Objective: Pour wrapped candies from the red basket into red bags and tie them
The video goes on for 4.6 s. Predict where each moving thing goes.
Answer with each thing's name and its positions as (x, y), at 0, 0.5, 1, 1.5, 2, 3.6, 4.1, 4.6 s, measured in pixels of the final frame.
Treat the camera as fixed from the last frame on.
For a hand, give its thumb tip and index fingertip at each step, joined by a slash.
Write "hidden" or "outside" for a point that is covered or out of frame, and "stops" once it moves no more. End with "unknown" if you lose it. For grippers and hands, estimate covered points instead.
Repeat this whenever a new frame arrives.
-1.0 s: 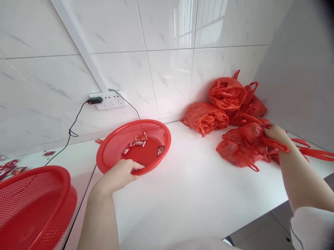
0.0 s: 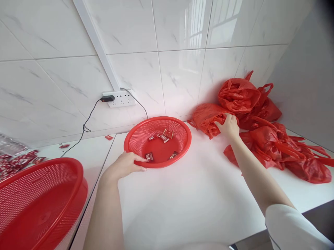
thin empty red plastic bag: hidden (217, 124) (222, 121) (224, 164) (263, 128) (175, 187) (180, 187) (172, 182)
crumpled empty red plastic bag: hidden hidden hidden (196, 172) (210, 134) (233, 162) stops
left hand: (146, 169)/(149, 162) (153, 159)/(152, 154) (158, 161)/(155, 147) (188, 159)/(192, 156) (215, 147)/(213, 139) (175, 177)/(177, 180) (185, 201)/(186, 198) (160, 194)/(157, 197)
right hand: (217, 122)/(223, 116) (219, 119)/(217, 120) (226, 119)/(228, 111) (206, 147)/(203, 137) (288, 113)/(309, 92) (216, 170)/(213, 165) (188, 202)/(185, 209) (186, 177)/(187, 175)

